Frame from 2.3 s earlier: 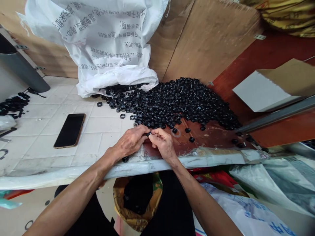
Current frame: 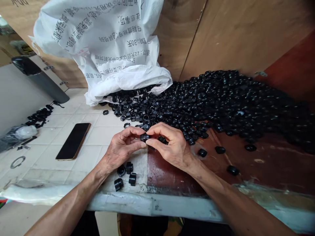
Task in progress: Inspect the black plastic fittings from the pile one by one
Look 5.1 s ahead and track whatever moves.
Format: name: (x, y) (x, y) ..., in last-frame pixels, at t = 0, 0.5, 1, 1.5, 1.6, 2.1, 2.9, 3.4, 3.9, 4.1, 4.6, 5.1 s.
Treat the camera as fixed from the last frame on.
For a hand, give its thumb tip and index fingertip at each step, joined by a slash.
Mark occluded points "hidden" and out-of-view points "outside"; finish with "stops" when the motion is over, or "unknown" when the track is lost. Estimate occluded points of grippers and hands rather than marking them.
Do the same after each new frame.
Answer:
black plastic fitting: (144, 138) (144, 137) (145, 136) (144, 137) (144, 136) (143, 137) (146, 139) (138, 147) hidden hidden hidden hidden
black plastic fitting: hidden hidden hidden hidden hidden hidden hidden (153, 148) (153, 148) (153, 148) (149, 150) (143, 144)
left hand: (147, 145)/(143, 135) (146, 143)/(144, 135) (146, 143)/(143, 136) (147, 141)/(143, 135) (146, 141)/(142, 134) (146, 142)/(142, 134) (149, 146)/(144, 138) (138, 150)/(139, 148) (151, 151)/(157, 144) (150, 151)/(153, 147) (149, 151)/(153, 149) (141, 149)/(143, 145)
right hand: (148, 139)/(148, 139) (147, 138)/(147, 138) (149, 137)/(146, 137) (148, 140)/(150, 149) (147, 140)/(151, 147) (151, 140)/(148, 136) (149, 135)/(151, 141) (158, 135)/(160, 139) (161, 144)/(155, 141) (165, 140)/(162, 137) (170, 142)/(170, 140) (170, 145)/(165, 141)

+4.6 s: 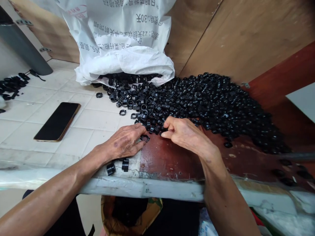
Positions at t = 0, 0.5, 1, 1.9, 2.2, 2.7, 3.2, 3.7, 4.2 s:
black plastic fitting: (145, 138) (139, 132) (137, 126) (139, 120) (140, 120) (141, 123) (141, 121) (141, 120) (143, 122)
left hand: (144, 140)/(148, 138) (136, 137)/(138, 132) (137, 132)/(138, 126) (140, 124)/(138, 117) (141, 125)/(139, 117) (141, 127)/(141, 121) (143, 126)/(142, 121) stops
right hand: (165, 133)/(165, 131) (164, 136)/(160, 132) (153, 131)/(151, 128) (140, 123)/(140, 118) (143, 122)/(140, 116) (144, 119)/(142, 125) (144, 120)/(142, 126) (142, 122)/(140, 122) (146, 118)/(145, 127)

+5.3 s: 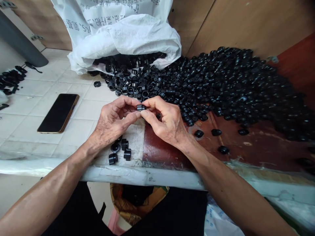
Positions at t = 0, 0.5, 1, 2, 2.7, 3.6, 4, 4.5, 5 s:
black plastic fitting: (141, 108) (141, 108) (141, 108) (143, 110) (144, 114) (143, 116) stops
left hand: (147, 114)/(140, 107) (147, 115)/(141, 108) (147, 115)/(142, 105) (149, 120)/(146, 107) (150, 128)/(144, 112) (149, 125)/(146, 114) (155, 131)/(148, 113) stops
right hand: (142, 111)/(146, 112) (144, 111)/(146, 111) (143, 111)/(148, 115) (140, 110)/(150, 114) (139, 107)/(148, 114) (137, 111)/(149, 117) (136, 113)/(149, 117) (141, 114)/(157, 119) (140, 116)/(151, 120)

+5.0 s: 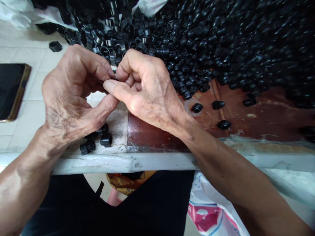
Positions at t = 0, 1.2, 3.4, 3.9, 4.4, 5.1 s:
black plastic fitting: (108, 86) (111, 85) (118, 87) (117, 87) (114, 84) (108, 82)
left hand: (131, 106)/(119, 80) (137, 112)/(111, 85) unknown
right hand: (104, 84)/(122, 91) (106, 92)/(125, 90) (116, 94)/(119, 95) (115, 92)/(124, 92) (114, 84)/(128, 87) (107, 82)/(114, 80)

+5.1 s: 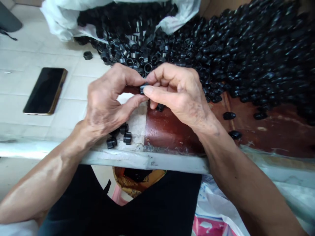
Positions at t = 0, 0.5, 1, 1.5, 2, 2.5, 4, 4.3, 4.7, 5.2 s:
black plastic fitting: (143, 89) (129, 97) (124, 138) hidden hidden hidden hidden hidden hidden hidden
handful of black plastic fittings: (119, 137) (119, 137) (126, 139) (134, 171) hidden hidden hidden hidden hidden hidden
black plastic fitting: hidden hidden hidden hidden hidden hidden (131, 123) (131, 118) (131, 116) (130, 116)
left hand: (151, 104)/(145, 87) (130, 103)/(132, 100) (120, 127)/(123, 131) (129, 170)/(129, 172) (132, 114)/(123, 93) (138, 105)/(135, 80) (131, 126)/(134, 120) (126, 122)/(135, 116) (125, 122)/(129, 109) (127, 122)/(132, 116)
right hand: (143, 90)/(148, 89) (127, 96)/(138, 98) (111, 147)/(117, 123) (128, 177)/(123, 171) (186, 119)/(220, 103) (143, 107)/(163, 77) (144, 121)/(141, 115) (140, 124)/(134, 119) (134, 121)/(134, 111) (134, 120)/(137, 111)

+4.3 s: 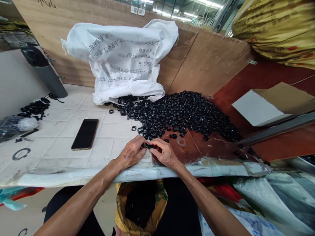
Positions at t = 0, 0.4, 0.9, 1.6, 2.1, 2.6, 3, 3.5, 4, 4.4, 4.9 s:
black plastic fitting: (147, 146) (147, 144) (147, 143) (147, 142) (147, 145) (143, 161) (142, 169) (141, 167) (140, 168) (138, 163) (135, 162)
left hand: (143, 148)/(149, 144) (144, 148)/(145, 140) (147, 147)/(149, 144) (146, 146)/(148, 143) (146, 148)/(149, 145) (143, 165)/(144, 161) (142, 174)/(144, 169) (141, 172)/(142, 167) (139, 172)/(140, 167) (137, 168)/(138, 164) (135, 166)/(137, 163)
right hand: (152, 148)/(149, 146) (149, 147)/(148, 141) (149, 146)/(150, 141) (149, 145)/(149, 146) (150, 146)/(150, 150) (147, 164)/(146, 160) (146, 166)/(147, 175) (147, 170)/(149, 177) (144, 168)/(144, 170) (140, 163)/(141, 166) (137, 161)/(138, 163)

